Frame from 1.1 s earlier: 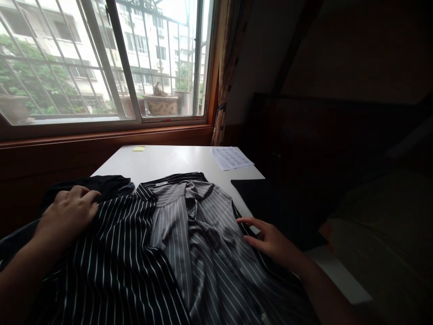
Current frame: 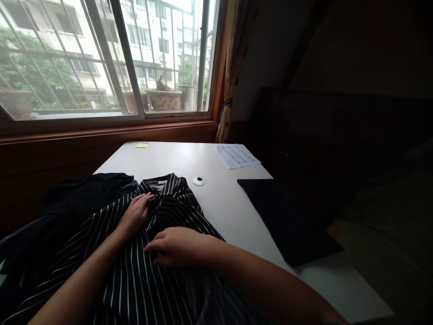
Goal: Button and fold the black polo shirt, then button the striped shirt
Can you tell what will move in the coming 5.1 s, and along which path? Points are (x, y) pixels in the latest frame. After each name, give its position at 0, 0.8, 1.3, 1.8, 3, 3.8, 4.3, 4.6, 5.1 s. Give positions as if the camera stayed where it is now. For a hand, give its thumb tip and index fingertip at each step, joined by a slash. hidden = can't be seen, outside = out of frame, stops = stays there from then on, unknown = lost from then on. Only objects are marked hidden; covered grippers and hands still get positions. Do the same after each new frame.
black and white striped shirt: (162, 273) (151, 260) (151, 262) (156, 262) (174, 259) (179, 262) (189, 267) (188, 263) (187, 242)
left hand: (148, 205)/(154, 196) (136, 199)/(138, 195) (133, 200)/(135, 196) (137, 199)/(139, 195) (162, 211)/(165, 197) (163, 222)/(166, 207) (175, 210)/(179, 205) (181, 203)/(184, 198) (182, 201)/(184, 195)
right hand: (156, 256)/(146, 247) (173, 245)/(169, 234) (179, 227)/(179, 219) (204, 189)/(199, 191) (253, 175)/(251, 169) (220, 253)/(213, 229) (238, 240)/(231, 232) (203, 207)/(196, 203) (197, 207)/(194, 206)

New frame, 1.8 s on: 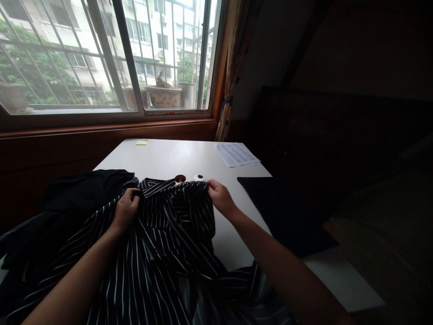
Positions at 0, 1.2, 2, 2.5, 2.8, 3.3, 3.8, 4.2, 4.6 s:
black and white striped shirt: (159, 257) (177, 254) (181, 258) (192, 262) (190, 258) (189, 238) (191, 232) stops
left hand: (139, 196)/(140, 192) (163, 208)/(166, 194) (165, 218)/(168, 204) (177, 206)/(181, 201) (183, 200)/(186, 195) (183, 198)/(186, 192) (185, 200)/(185, 201) (185, 201)/(187, 198) (185, 201)/(187, 198)
right hand: (206, 186)/(201, 188) (254, 173)/(253, 167) (222, 248)/(214, 225) (240, 236)/(233, 228) (205, 204)/(198, 200) (199, 203)/(196, 203) stops

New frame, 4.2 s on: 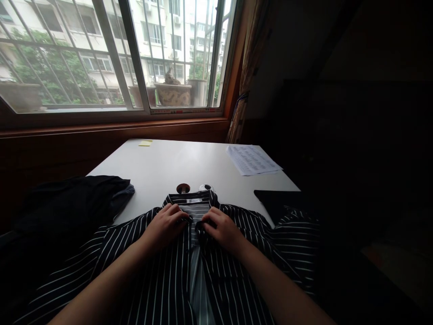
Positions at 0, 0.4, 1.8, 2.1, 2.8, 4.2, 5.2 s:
black and white striped shirt: (191, 270) (191, 271) (202, 279) (203, 273) (204, 281) (208, 286) (207, 286)
left hand: (185, 222)/(189, 218) (185, 222)/(189, 218) (142, 247)/(153, 226) unknown
right hand: (205, 225)/(202, 223) (205, 227)/(202, 225) (228, 212)/(224, 211) (229, 212)/(224, 210) (230, 211)/(223, 207) (212, 224)/(209, 221) (209, 228)/(207, 222)

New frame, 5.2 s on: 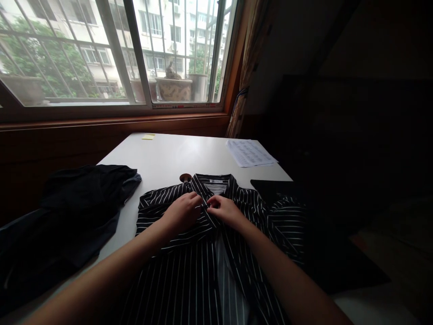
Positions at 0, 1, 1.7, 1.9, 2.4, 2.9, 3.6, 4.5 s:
black and white striped shirt: (208, 254) (210, 243) stops
left hand: (198, 208)/(202, 207) (198, 197)/(198, 198) (201, 198)/(200, 198) (203, 199)/(200, 199) (203, 200)/(198, 201) (204, 202)/(200, 202) (204, 201)/(201, 203) (202, 205)/(203, 204)

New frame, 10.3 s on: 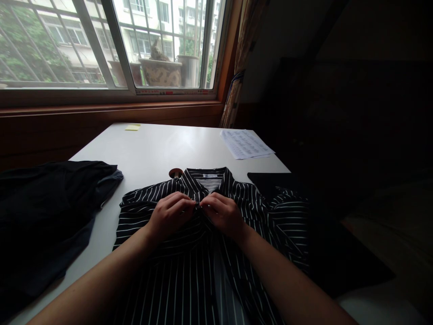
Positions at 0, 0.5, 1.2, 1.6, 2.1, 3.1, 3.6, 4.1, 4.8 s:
left hand: (193, 207)/(196, 206) (193, 210)/(200, 207) (193, 200)/(195, 195) (190, 197)/(190, 198) (185, 192)/(186, 190) (188, 200)/(192, 198) (187, 201)/(193, 198) (194, 206)/(204, 199) (197, 212)/(208, 203)
right hand: (204, 207)/(199, 207) (207, 200)/(205, 209) (206, 200)/(207, 205) (201, 207)/(204, 211) (206, 198)/(207, 204) (207, 196)/(211, 204) (209, 199)/(208, 202) (208, 202)/(206, 198) (211, 197)/(207, 199)

